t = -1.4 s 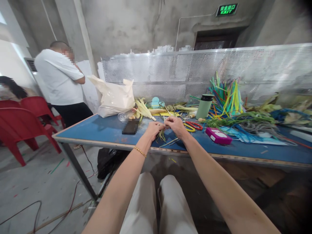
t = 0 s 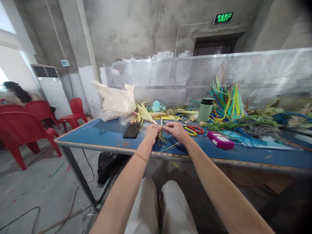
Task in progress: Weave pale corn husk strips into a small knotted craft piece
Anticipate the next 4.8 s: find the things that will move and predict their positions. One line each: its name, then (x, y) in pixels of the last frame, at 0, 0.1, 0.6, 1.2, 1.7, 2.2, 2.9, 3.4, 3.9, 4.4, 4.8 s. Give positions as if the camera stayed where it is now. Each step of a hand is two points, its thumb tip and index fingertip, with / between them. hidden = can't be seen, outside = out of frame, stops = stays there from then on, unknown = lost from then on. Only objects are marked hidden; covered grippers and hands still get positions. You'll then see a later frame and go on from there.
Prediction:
right hand: (163, 128)/(164, 130) (163, 128)/(164, 130) (162, 126)/(163, 128) (163, 125)/(165, 127) (164, 123)/(168, 128) (168, 121)/(168, 123) (166, 125)/(169, 128) (166, 124)/(169, 126) (167, 123)/(170, 125) (166, 123)/(169, 125) (168, 122)/(167, 122)

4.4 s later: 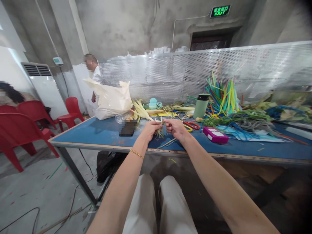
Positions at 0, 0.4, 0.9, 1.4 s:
right hand: (163, 120)/(165, 122) (165, 118)/(163, 119) (161, 120)/(163, 124) (160, 125)/(162, 128)

